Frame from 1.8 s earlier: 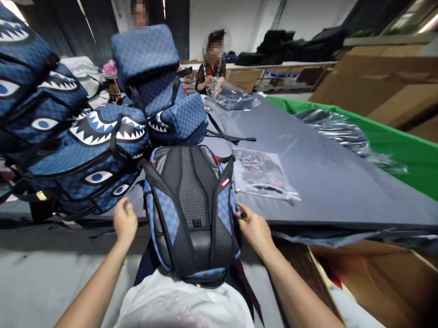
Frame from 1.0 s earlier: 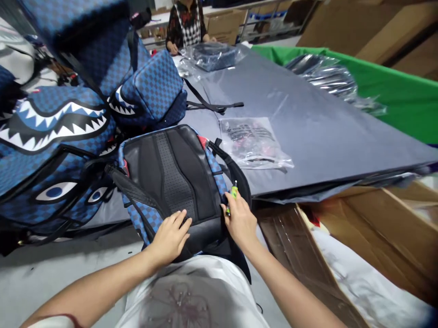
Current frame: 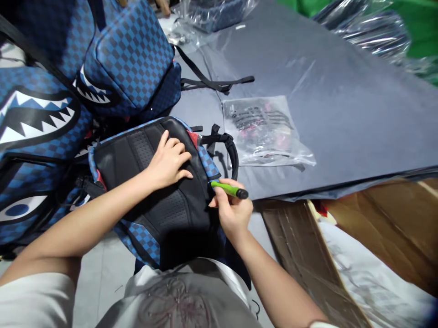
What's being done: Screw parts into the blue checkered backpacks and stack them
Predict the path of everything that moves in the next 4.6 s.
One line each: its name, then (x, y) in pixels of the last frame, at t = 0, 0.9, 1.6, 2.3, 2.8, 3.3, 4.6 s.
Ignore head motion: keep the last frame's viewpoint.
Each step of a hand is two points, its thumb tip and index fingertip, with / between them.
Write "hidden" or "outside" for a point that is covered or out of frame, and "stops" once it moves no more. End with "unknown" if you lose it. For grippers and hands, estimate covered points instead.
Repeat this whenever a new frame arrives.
blue checkered shark backpack: (161, 193) (150, 183) (149, 181) (149, 182) (157, 189) (167, 207) (190, 220)
green electric screwdriver: (229, 190) (220, 166) (210, 154) (216, 158) (212, 165) (241, 255) (216, 195)
left hand: (194, 176)/(189, 161) (192, 173)/(189, 174) (192, 171)/(189, 173) (191, 170)/(189, 172) (191, 174)/(185, 165) (194, 202)/(173, 184) (171, 175)/(183, 140)
right hand: (215, 189)/(218, 182) (197, 169)/(199, 172) (193, 165)/(201, 173) (195, 166)/(199, 171) (197, 173)/(198, 175) (206, 213)/(204, 211) (190, 188)/(197, 182)

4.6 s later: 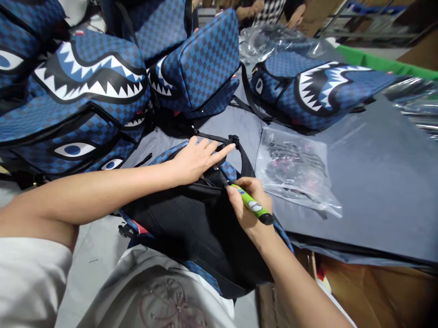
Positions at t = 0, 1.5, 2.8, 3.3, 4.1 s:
blue checkered shark backpack: (205, 219) (202, 208) (199, 205) (200, 205) (207, 212)
green electric screwdriver: (250, 203) (228, 189) (226, 184) (225, 185) (201, 180)
left hand: (205, 171)/(233, 145) (216, 164)/(243, 148) (213, 164)/(235, 139) (211, 167)/(236, 139) (177, 162)/(204, 131)
right hand: (226, 188)/(232, 186) (216, 191)/(211, 180) (216, 185)/(206, 178) (217, 185)/(207, 178) (194, 181)/(188, 170)

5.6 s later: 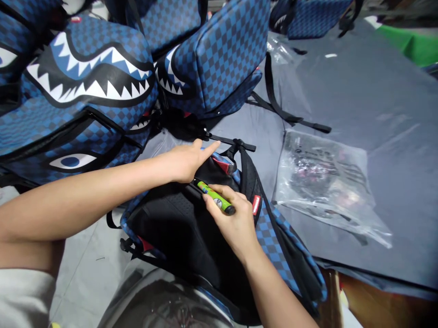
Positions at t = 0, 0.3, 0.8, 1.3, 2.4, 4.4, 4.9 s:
blue checkered shark backpack: (216, 232) (211, 230) (213, 231) (211, 229) (193, 218) (193, 194) (283, 226)
left hand: (189, 173)/(219, 143) (189, 172)/(218, 141) (189, 173)/(218, 141) (188, 172)/(218, 140) (187, 169)/(212, 140) (181, 195)/(174, 160) (249, 258)/(281, 189)

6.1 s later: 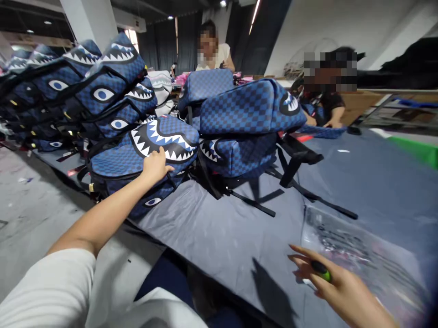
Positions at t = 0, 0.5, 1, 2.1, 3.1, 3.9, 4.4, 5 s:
blue checkered shark backpack: (144, 157) (124, 104) (228, 295) (203, 265) (206, 252) (196, 244) (193, 240) (194, 239)
green electric screwdriver: (320, 270) (322, 285) (261, 302) (273, 273) (291, 278) (281, 245) (278, 248) (267, 238)
left hand: (174, 165)/(164, 147) (43, 69)/(55, 75) (175, 295)/(167, 313) (226, 256)/(227, 238) (236, 245)/(236, 230) (239, 243)/(237, 239) (241, 241)/(238, 239) (237, 239)/(238, 239)
right hand: (297, 262)/(288, 251) (299, 278)/(288, 256) (264, 293)/(250, 269) (264, 267)/(267, 269) (309, 256)/(274, 253) (252, 231)/(254, 239) (250, 233)/(252, 239) (243, 228)/(248, 237)

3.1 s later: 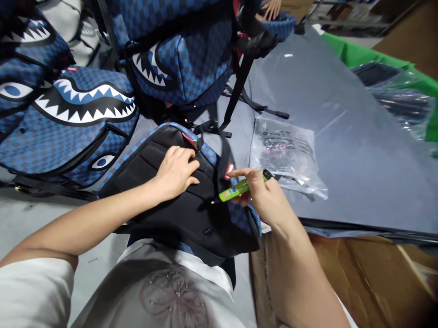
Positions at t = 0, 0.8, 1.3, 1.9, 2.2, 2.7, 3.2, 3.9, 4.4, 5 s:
blue checkered shark backpack: (181, 193) (161, 181) (161, 178) (160, 176) (159, 176) (157, 176) (156, 173) (157, 172) (157, 178) (157, 180)
green electric screwdriver: (238, 189) (231, 165) (229, 168) (220, 164) (228, 159) (219, 162) (213, 156) (216, 153) (226, 165) (234, 169)
left hand: (198, 180)/(194, 167) (199, 178)/(197, 175) stops
right hand: (250, 166)/(226, 174) (207, 163)/(210, 169) (206, 165)/(209, 170) (199, 164)/(206, 169) (206, 160)/(212, 166) (197, 164)/(205, 170) (196, 163)/(205, 169) (201, 160)/(207, 164) (203, 166)/(208, 168) (207, 169)/(212, 169)

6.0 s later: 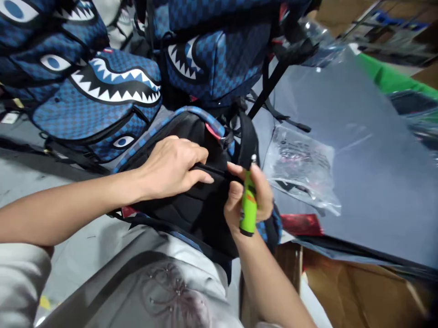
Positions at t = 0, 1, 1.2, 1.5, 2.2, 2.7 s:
blue checkered shark backpack: (195, 187) (210, 204) (210, 204) (206, 202) (201, 195) (195, 195)
green electric screwdriver: (237, 173) (227, 191) (229, 187) (227, 181) (216, 182) (219, 179)
left hand: (209, 174)/(196, 165) (195, 175)/(223, 139) (198, 169)/(221, 137) (200, 167)/(220, 136) (200, 164)/(216, 133) (202, 161)/(225, 134)

